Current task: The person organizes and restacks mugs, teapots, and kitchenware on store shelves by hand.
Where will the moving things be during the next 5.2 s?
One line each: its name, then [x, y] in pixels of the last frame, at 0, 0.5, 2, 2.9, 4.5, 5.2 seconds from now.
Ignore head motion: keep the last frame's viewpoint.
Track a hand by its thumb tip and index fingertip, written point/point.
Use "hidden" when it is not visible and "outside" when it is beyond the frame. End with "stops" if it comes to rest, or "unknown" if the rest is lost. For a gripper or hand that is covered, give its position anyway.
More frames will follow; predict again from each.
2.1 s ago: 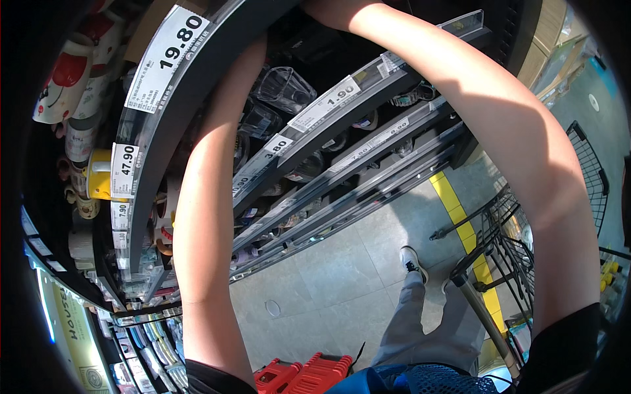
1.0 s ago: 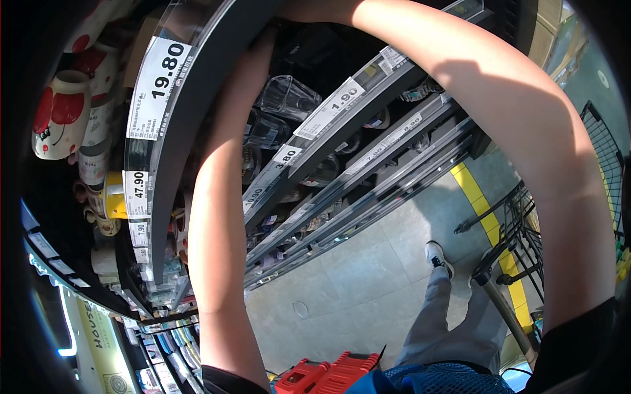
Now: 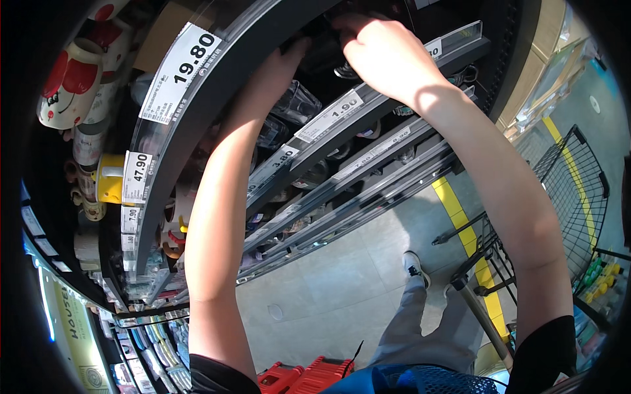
black wire shopping cart: [562, 212] [562, 212] [562, 212] [562, 212] [551, 253] [543, 245]
small clear shot glass: [345, 67] [349, 83] [350, 71] hidden hidden hidden
left hand: [305, 44]/[293, 35] [290, 39]/[292, 30] [300, 38]/[294, 28] [296, 46]/[288, 34] [489, 297]/[501, 282] [478, 309]/[489, 300]
right hand: [348, 36]/[345, 27] [353, 56]/[353, 62] [346, 43]/[339, 27] [315, 42]/[312, 26] [583, 227]/[583, 219] [541, 208]/[542, 197]

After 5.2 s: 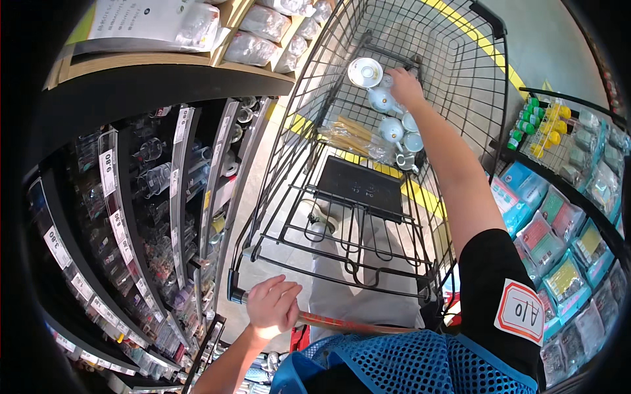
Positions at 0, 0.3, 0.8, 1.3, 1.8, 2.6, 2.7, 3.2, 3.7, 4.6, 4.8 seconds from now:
black wire shopping cart: [380, 163] [366, 156] outside stops
small clear shot glass: [387, 81] [385, 82] [393, 70] [409, 70] [406, 139] [85, 291] [74, 278] [54, 251] [51, 194] [57, 208] [40, 196]
small clear shot glass: hidden hidden [398, 72] [416, 68] [416, 143] [78, 292] [66, 279] [39, 228] [48, 133] hidden hidden
left hand: [291, 300]/[297, 288] [292, 302]/[300, 293] [310, 296]/[315, 275] [399, 101]/[383, 57] [407, 148]/[429, 121] [95, 292]/[80, 277] [84, 279]/[72, 264] [63, 252]/[55, 237] [61, 192]/[53, 181] [57, 209]/[54, 190] [69, 242]/[59, 226]
right hand: [391, 87]/[386, 72] [391, 88]/[384, 74] [400, 78]/[391, 63] [411, 78]/[412, 63] [415, 159]/[399, 123] [77, 302]/[63, 274] [67, 288]/[52, 263] unknown

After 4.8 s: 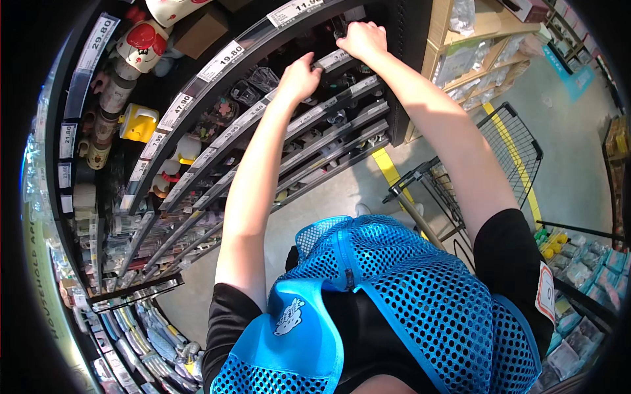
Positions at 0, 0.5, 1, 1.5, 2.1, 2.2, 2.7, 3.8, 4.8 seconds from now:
clear faceted glass tumbler: [263, 80] [263, 80] [263, 80] [278, 70] [269, 68] [271, 66] [280, 63] [292, 50] [268, 80]
left hand: [318, 67]/[309, 53] [291, 37]/[287, 19] [293, 40]/[288, 27] [276, 57]/[271, 56] [269, 54]/[264, 56] [269, 52]/[263, 53] [268, 43]/[258, 31] [288, 47]/[281, 34] [264, 80]/[265, 70]
right hand: [340, 42]/[351, 36] [341, 39]/[354, 24] [385, 83]/[390, 64] [390, 112]/[395, 95] [392, 123]/[398, 107] [391, 126]/[397, 109] [393, 136]/[398, 121] [394, 149]/[399, 135] [391, 161]/[396, 145]

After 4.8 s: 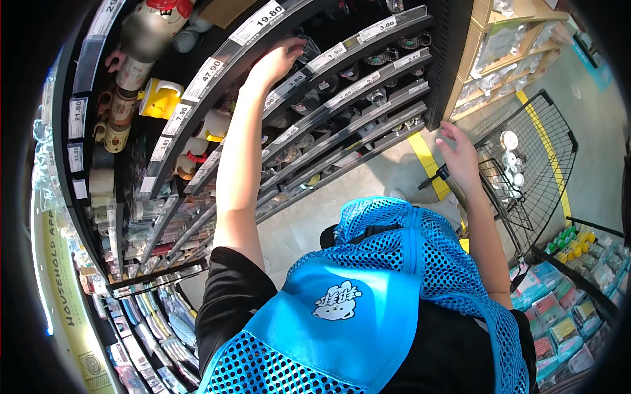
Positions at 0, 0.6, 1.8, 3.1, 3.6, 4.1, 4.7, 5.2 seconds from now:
clear faceted glass tumbler: [307, 49] [306, 46] [306, 48] [327, 29] [307, 44] stops
left hand: [301, 51]/[301, 41] [305, 33]/[305, 29] [309, 53]/[307, 38] [317, 25]/[315, 22] [304, 27]/[297, 20] [355, 75]/[354, 58] [463, 198]/[468, 186] [463, 198]/[467, 186]
right hand: [440, 140]/[445, 124] [452, 152]/[457, 134] [443, 153]/[448, 136] [443, 158]/[448, 139] [441, 159]/[446, 142] [543, 165]/[546, 157] [519, 168]/[524, 169] [519, 167]/[524, 168]

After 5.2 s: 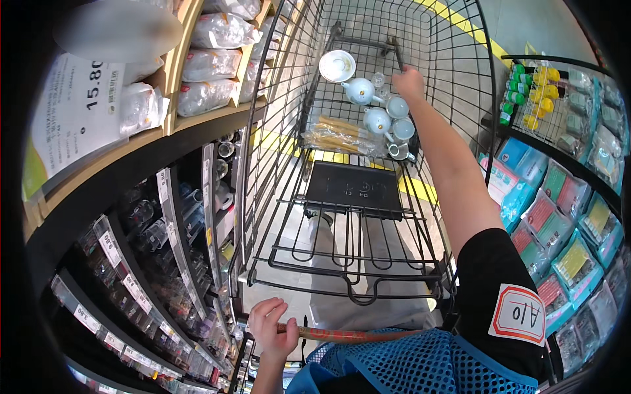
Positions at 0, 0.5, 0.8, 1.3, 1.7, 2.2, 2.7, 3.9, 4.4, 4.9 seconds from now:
black wire shopping cart: [365, 163] [360, 153] [384, 145] [376, 132] [388, 147] [361, 143] [362, 168] [395, 133] [389, 121] [385, 160]
small clear shot glass: [397, 79] [312, 22] [84, 335] [71, 287] [72, 294] hidden hidden [79, 322] hidden hidden
small clear shot glass: [379, 80] hidden hidden hidden hidden hidden [385, 75] [81, 322] [69, 280] hidden
left hand: [292, 318]/[284, 305] [319, 293]/[311, 284] [339, 287]/[327, 274] [342, 276]/[338, 267] [341, 281]/[340, 273] [323, 295]/[318, 290] [310, 313]/[309, 309] [356, 288]/[348, 275] [357, 282]/[350, 272] [347, 289]/[343, 279]
right hand: [394, 76]/[405, 69] [299, 40]/outside [95, 343]/[76, 332] [76, 292]/[64, 285] [78, 298]/[63, 293] [375, 47]/[379, 30] [390, 83]/[379, 67] [86, 326]/[74, 323] [73, 284]/[54, 277] [103, 354]/[96, 353]

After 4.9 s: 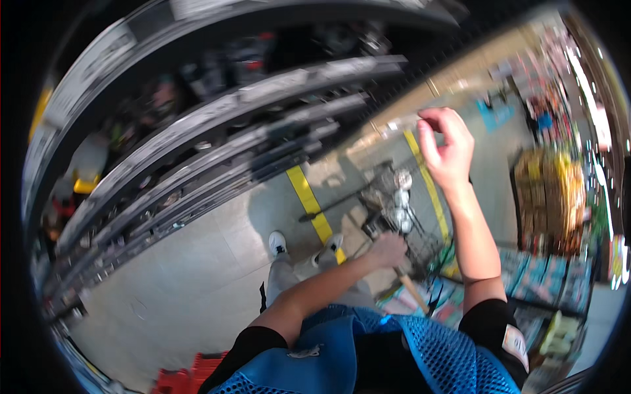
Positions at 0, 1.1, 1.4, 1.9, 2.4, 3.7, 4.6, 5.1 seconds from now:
black wire shopping cart: [404, 227] [408, 223] [410, 220] [413, 219] [427, 211] [407, 222] [410, 224] [401, 224]
small clear shot glass: hidden [398, 211] [402, 206] [418, 203] [448, 174] [362, 44] hidden hidden
left hand: [398, 257]/[395, 253] [378, 275]/[383, 269] [386, 275]/[391, 270] [385, 275]/[392, 269] [396, 272]/[394, 269] [398, 275]/[391, 267] [372, 272]/[375, 267] [375, 274]/[378, 270]
right hand: [423, 120]/[427, 112] [401, 210]/[398, 204] [406, 206]/[403, 203] [423, 203]/[421, 201] [445, 176]/[448, 168] [359, 60]/[372, 35] [398, 226]/[405, 214] [395, 224]/[398, 212]

